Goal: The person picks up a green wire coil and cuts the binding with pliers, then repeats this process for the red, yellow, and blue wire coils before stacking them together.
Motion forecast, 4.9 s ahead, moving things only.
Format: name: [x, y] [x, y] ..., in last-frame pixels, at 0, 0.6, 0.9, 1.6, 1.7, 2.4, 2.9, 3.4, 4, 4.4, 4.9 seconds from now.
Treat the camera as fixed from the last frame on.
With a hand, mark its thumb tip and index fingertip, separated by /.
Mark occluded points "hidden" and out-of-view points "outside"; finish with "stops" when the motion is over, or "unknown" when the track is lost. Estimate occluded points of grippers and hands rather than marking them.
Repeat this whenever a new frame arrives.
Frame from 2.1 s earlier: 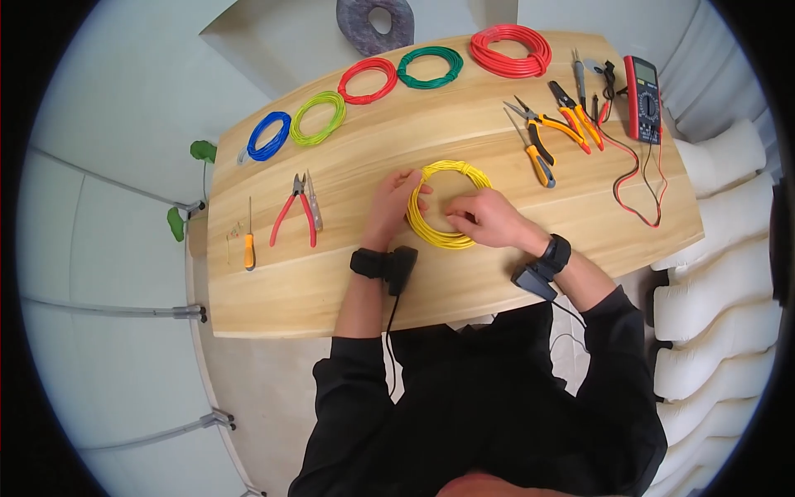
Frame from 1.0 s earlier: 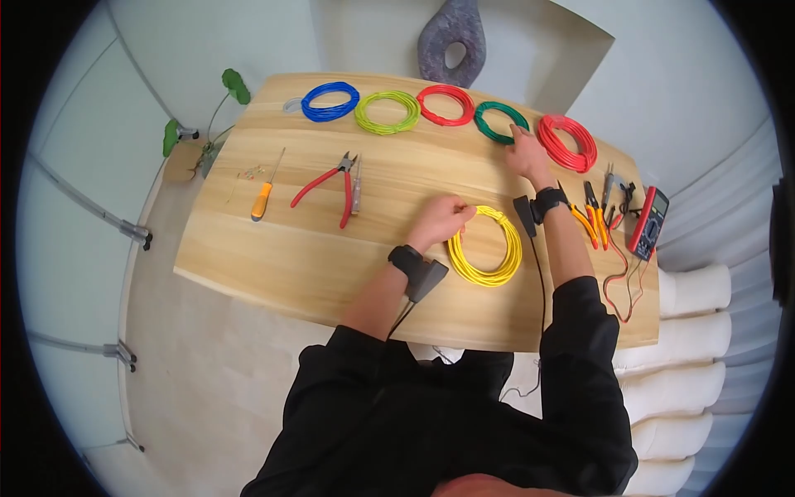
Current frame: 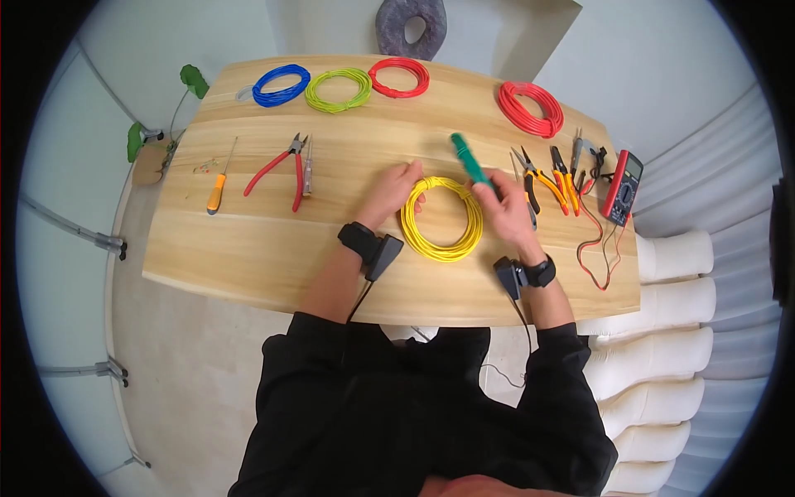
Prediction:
dark green wire coil: [473, 166] [445, 214] [445, 214] [446, 217] [446, 217] [448, 216] [454, 212] [458, 213] [464, 215] [450, 209] [438, 204]
small red wire coil: [399, 77] [399, 77] [399, 77] [399, 77] [399, 77] [399, 77] [399, 77] [397, 78] [452, 117] [474, 168] [445, 201]
left hand: [421, 164]/[425, 183] [432, 177]/[421, 170] [426, 163]/[428, 173] [439, 178]/[437, 173] [441, 184]/[438, 178] [437, 195]/[435, 187] [432, 191]/[431, 189] [433, 189]/[430, 188] [436, 191]/[431, 191] [430, 186]/[428, 191] [414, 162]/[428, 167]
right hand: [475, 184]/[475, 182] [429, 267]/[430, 237] [429, 266]/[436, 238] [427, 262]/[430, 233] [427, 263]/[433, 236] [426, 261]/[435, 241] [442, 122]/[449, 116] [396, 96]/[401, 87] [440, 120]/[456, 117] [479, 169]/[488, 163] [422, 245]/[433, 223]

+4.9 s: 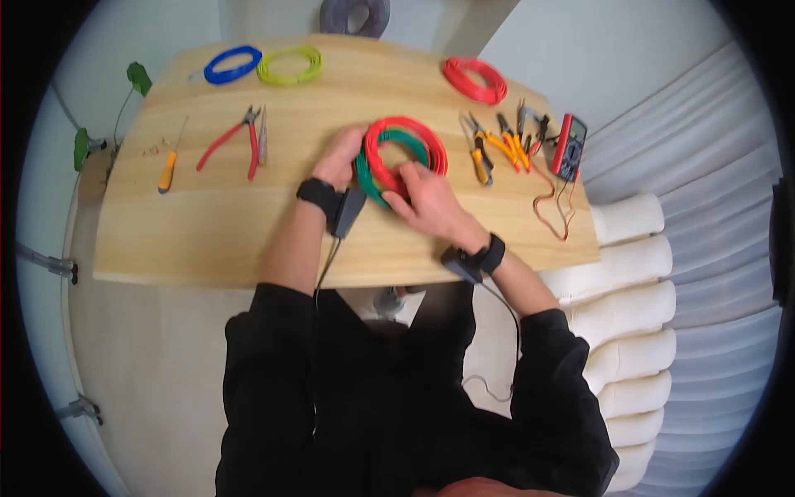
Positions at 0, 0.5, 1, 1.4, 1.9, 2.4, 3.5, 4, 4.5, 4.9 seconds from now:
dark green wire coil: [393, 169] [389, 167] [388, 167] [390, 168] [392, 163] [392, 161] [409, 152] [399, 153] stops
small red wire coil: [405, 155] [402, 156] [399, 156] [401, 158] [400, 157] [401, 153] [392, 152] [385, 157] [386, 157] [390, 161]
left hand: [370, 124]/[383, 129] [383, 113]/[387, 125] [380, 114]/[386, 129] [381, 115]/[384, 131] [386, 132]/[378, 134] [378, 138]/[365, 136] [374, 143]/[360, 142] [377, 137]/[372, 119] [368, 114]/[374, 115] [379, 116]/[380, 117]
right hand: [388, 196]/[397, 173] [376, 205]/[392, 179] [377, 202]/[391, 176] [379, 205]/[395, 181] [384, 203]/[394, 183] [386, 195]/[395, 174] [393, 183]/[403, 171] [424, 148]/[432, 124] [421, 148]/[432, 121] [427, 144]/[433, 129]

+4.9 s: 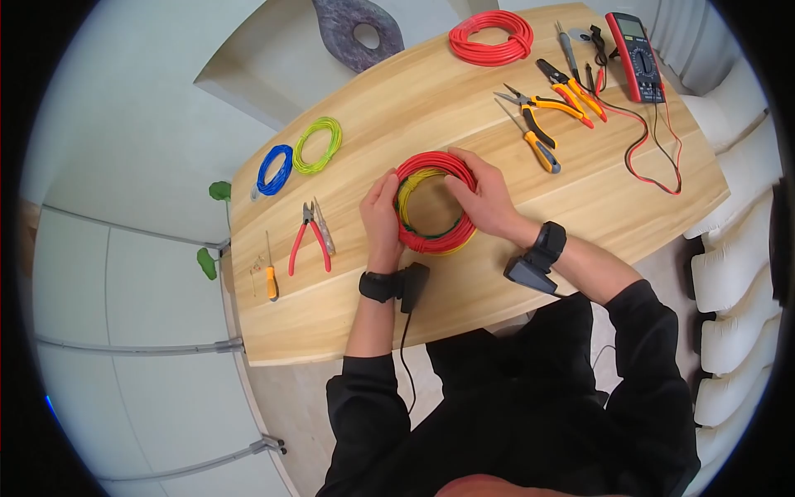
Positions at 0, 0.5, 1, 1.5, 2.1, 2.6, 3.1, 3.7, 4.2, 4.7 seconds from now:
yellow wire coil: [436, 211] [436, 221] [442, 222] [441, 223] [443, 222] [441, 228] [442, 218] [440, 210] stops
dark green wire coil: [435, 200] [431, 212] [436, 213] [436, 216] [435, 213] [436, 220] [435, 211] [433, 204] stops
left hand: [390, 174]/[399, 167] [391, 181]/[400, 174] [398, 180]/[409, 168] [394, 184]/[405, 173] [390, 181]/[404, 171] [390, 185]/[402, 176] [393, 182]/[403, 172] [377, 175]/[394, 163] [388, 170]/[401, 160] [373, 167]/[385, 159]

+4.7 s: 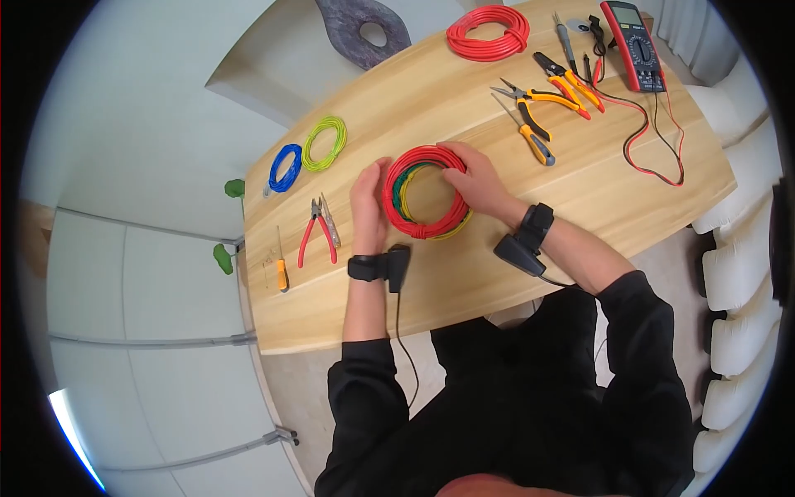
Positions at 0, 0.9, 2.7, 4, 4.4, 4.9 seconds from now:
yellow-green wire coil: [324, 143] [330, 145] [425, 188] stops
left hand: [371, 164]/[384, 156] [343, 157]/[336, 155] [432, 233]/[427, 207] [367, 188]/[381, 167] [370, 189]/[380, 166] [362, 189]/[382, 166]
right hand: [444, 171]/[440, 147] [444, 171]/[440, 147] [453, 140]/[442, 146] [448, 157]/[438, 150] stops

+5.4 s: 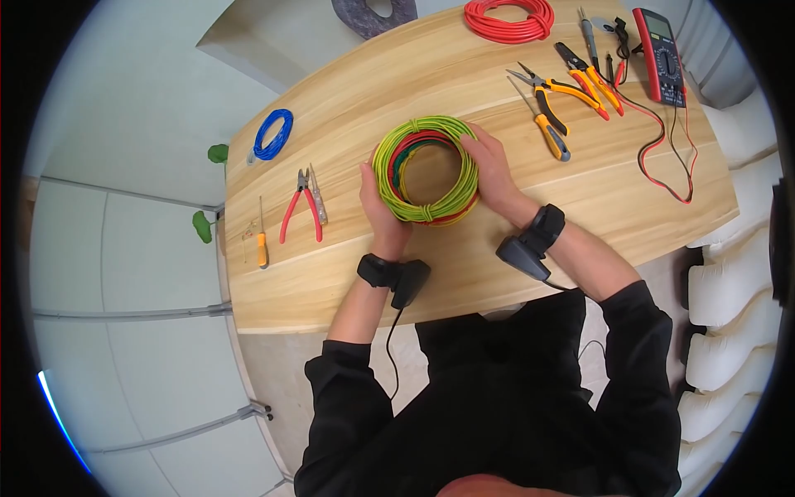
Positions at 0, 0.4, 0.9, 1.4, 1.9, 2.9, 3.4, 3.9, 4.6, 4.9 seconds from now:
blue wire coil: [273, 134] [273, 134] [273, 134] [273, 134] [274, 132] [350, 117] [432, 159] [428, 158] [424, 163] [422, 168]
left hand: [358, 165]/[387, 141] [367, 164]/[386, 142] [364, 166]/[388, 149] [294, 147]/[315, 139] [272, 138]/[265, 131] [352, 183]/[356, 153] [424, 222]/[439, 189] [426, 228]/[347, 133] [429, 235]/[353, 140] [426, 233]/[361, 142]
right hand: [462, 137]/[448, 129] [464, 142]/[448, 129] [462, 141]/[448, 129] [474, 120]/[457, 119] [470, 122]/[453, 127] [469, 118]/[453, 126] [476, 113]/[454, 119] [472, 119]/[450, 108] [457, 149]/[450, 109] [455, 153]/[452, 116]

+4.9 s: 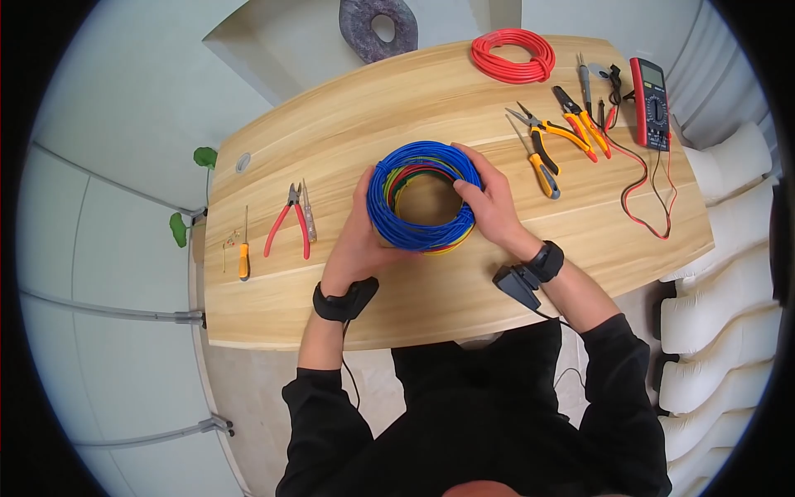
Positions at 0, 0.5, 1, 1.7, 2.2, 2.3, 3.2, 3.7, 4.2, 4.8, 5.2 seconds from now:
left hand: [422, 259]/[368, 163] [415, 256]/[363, 163] [423, 256]/[378, 169] [356, 169]/[387, 153] [365, 172]/[386, 154] [365, 173]/[386, 153] [361, 180]/[383, 156] [365, 183]/[384, 158] [366, 183]/[387, 159] [364, 189]/[384, 161] unknown
right hand: [457, 183]/[456, 148] [464, 172]/[458, 145] [460, 178]/[459, 147] [464, 176]/[459, 148] [466, 175]/[456, 150] [465, 176]/[456, 151] [469, 172]/[456, 149] [469, 177]/[456, 150] stops

